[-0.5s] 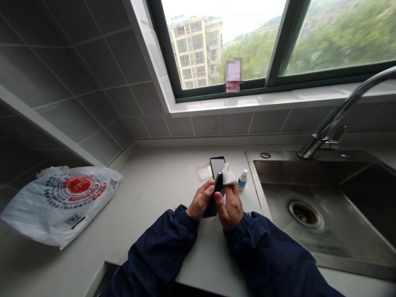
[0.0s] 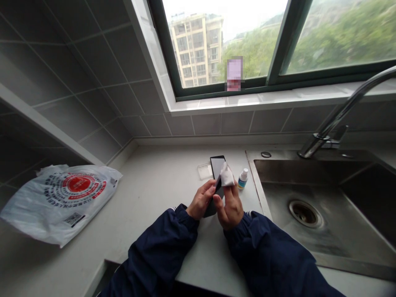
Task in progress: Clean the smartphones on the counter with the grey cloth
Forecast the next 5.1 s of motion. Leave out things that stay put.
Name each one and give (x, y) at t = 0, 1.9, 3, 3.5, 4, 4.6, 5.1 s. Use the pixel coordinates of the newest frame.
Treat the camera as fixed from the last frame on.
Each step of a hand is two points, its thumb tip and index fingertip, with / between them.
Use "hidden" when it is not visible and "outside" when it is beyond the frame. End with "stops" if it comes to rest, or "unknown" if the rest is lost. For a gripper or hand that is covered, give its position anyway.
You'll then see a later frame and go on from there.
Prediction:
pale pink smartphone: (214, 196) (213, 187) hidden (199, 182) (209, 185) stops
light grey cloth: (227, 176) (213, 184) (201, 193) (201, 193) (209, 187) stops
left hand: (215, 187)/(223, 184) (206, 180)/(214, 178) unknown
right hand: (215, 195)/(225, 173) (203, 205)/(209, 180) (195, 215)/(193, 194) (195, 216)/(195, 192) (197, 211)/(205, 184) stops

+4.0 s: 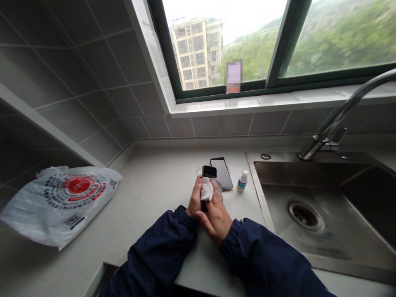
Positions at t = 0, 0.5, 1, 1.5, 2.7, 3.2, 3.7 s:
pale pink smartphone: (209, 186) (210, 187) (212, 188) (213, 189) hidden (196, 184) (197, 185)
light grey cloth: (209, 189) (209, 188) (207, 187) (215, 183) (206, 189) (199, 195) (200, 195)
right hand: (197, 212)/(205, 185) (198, 211)/(206, 184) (197, 212)/(203, 186) (201, 207)/(209, 182) (194, 220)/(199, 189) (191, 225)/(191, 198) (192, 224)/(192, 198)

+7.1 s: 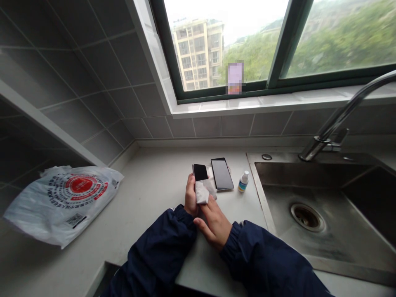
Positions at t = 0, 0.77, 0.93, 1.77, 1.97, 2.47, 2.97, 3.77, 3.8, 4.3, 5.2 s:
pale pink smartphone: (202, 184) (204, 184) (213, 189) (200, 185) (197, 184) (197, 185) (213, 189) (198, 182) (197, 182) (200, 181) (208, 177)
light grey cloth: (204, 191) (205, 191) (215, 184) (201, 192) (200, 195) (200, 195) (214, 184) (201, 192) (201, 194) (207, 190) (210, 198)
left hand: (194, 174)/(203, 174) (195, 175)/(206, 176) (206, 182)/(214, 179) unknown
right hand: (194, 220)/(196, 193) (195, 218)/(198, 192) (203, 209)/(209, 183) (194, 220)/(194, 194) (194, 222)/(192, 198) (194, 220)/(192, 199) (202, 208)/(208, 183) (199, 214)/(193, 196) (199, 214)/(192, 197) (205, 207)/(200, 189) (215, 188)/(210, 185)

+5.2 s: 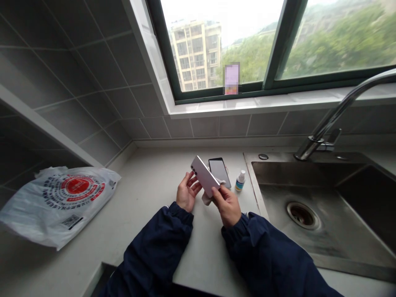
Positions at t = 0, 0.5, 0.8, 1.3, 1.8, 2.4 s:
pale pink smartphone: (205, 177) (200, 180) (196, 182) (192, 182) (193, 183) (189, 182)
light grey cloth: (208, 197) (203, 204) (202, 211) (221, 178) (197, 195) (196, 193)
left hand: (190, 172)/(195, 172) (182, 172)/(203, 168) (178, 173)/(201, 169) (176, 172)/(199, 169) (181, 172)/(201, 173) (176, 173)/(197, 171)
right hand: (212, 187)/(208, 184) (210, 188)/(208, 184) (204, 193)/(202, 191) (215, 188)/(211, 180) (190, 223)/(190, 194) (192, 219)/(192, 192)

